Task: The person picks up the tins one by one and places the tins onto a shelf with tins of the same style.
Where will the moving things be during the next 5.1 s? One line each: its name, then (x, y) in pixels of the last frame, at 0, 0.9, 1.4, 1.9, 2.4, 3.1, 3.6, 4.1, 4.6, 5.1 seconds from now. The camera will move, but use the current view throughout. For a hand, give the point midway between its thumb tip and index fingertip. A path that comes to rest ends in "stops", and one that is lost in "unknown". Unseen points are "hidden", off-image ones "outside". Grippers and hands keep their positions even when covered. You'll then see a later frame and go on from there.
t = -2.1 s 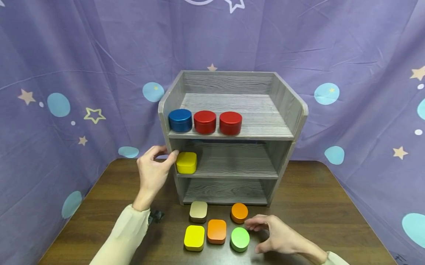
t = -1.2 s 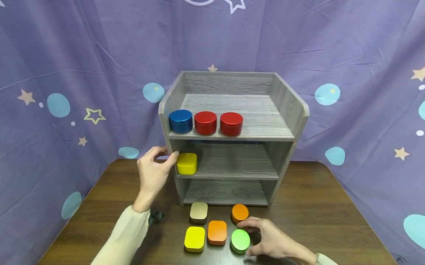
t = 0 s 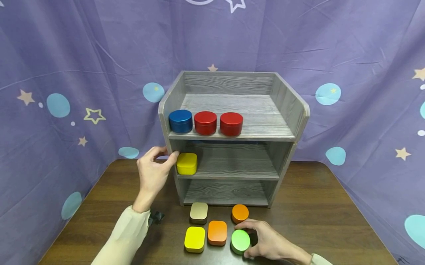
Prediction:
green round tin: (240, 241) (243, 237) (244, 232) (248, 222) (251, 210) (259, 187) (264, 172) (264, 161) (264, 148) (263, 136)
right hand: (234, 242) (236, 239) (237, 233) (240, 224) (244, 211) (252, 188) (255, 173) (256, 161) (256, 148) (255, 135)

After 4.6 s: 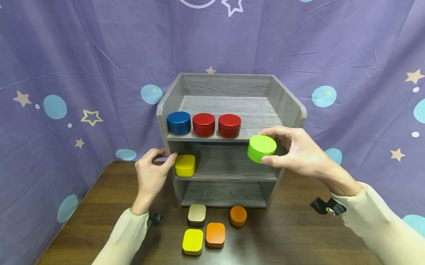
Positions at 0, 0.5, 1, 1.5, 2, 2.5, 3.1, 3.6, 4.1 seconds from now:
green round tin: (262, 149) (261, 138) (257, 129) (255, 128) stops
right hand: (254, 149) (253, 137) (249, 129) (247, 128) (246, 127) (247, 126) (252, 128) (258, 135) (263, 146)

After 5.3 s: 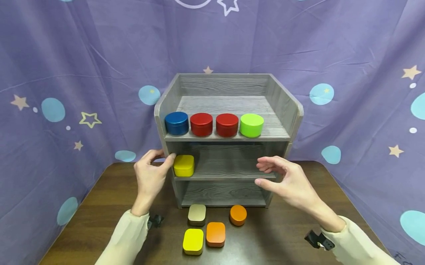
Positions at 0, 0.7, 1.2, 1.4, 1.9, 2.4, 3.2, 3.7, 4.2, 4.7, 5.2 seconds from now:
right hand: (251, 171) (245, 188) (242, 198) (242, 203) (241, 210) (240, 214) (236, 216) stops

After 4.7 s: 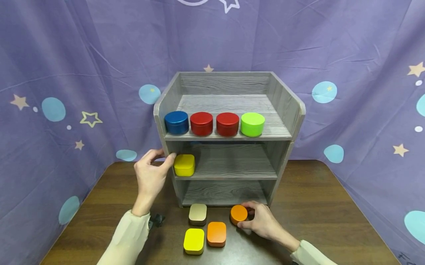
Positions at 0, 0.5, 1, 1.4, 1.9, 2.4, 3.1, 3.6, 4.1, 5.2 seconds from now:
orange round tin: (238, 215) (238, 215) (239, 214) (241, 215) (242, 214) (249, 200) (260, 185) (271, 169) (278, 157) (286, 134)
right hand: (235, 215) (235, 216) (235, 216) (236, 216) (237, 215) (244, 201) (255, 185) (265, 169) (272, 156) (281, 133)

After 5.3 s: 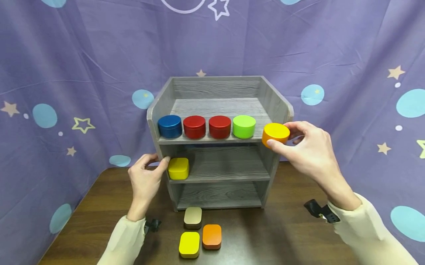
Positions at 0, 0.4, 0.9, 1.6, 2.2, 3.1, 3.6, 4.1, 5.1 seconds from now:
orange round tin: (276, 135) (272, 134) (271, 133) (270, 129) (267, 127) stops
right hand: (271, 134) (268, 133) (267, 133) (265, 130) (264, 125) (265, 123) (267, 129) (265, 145) (247, 173)

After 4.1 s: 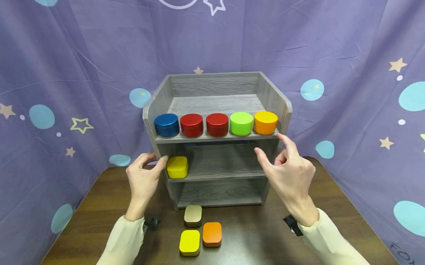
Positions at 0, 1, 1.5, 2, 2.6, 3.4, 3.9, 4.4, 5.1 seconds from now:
right hand: (263, 143) (245, 171) (234, 187) (226, 198) (216, 218) (209, 233) stops

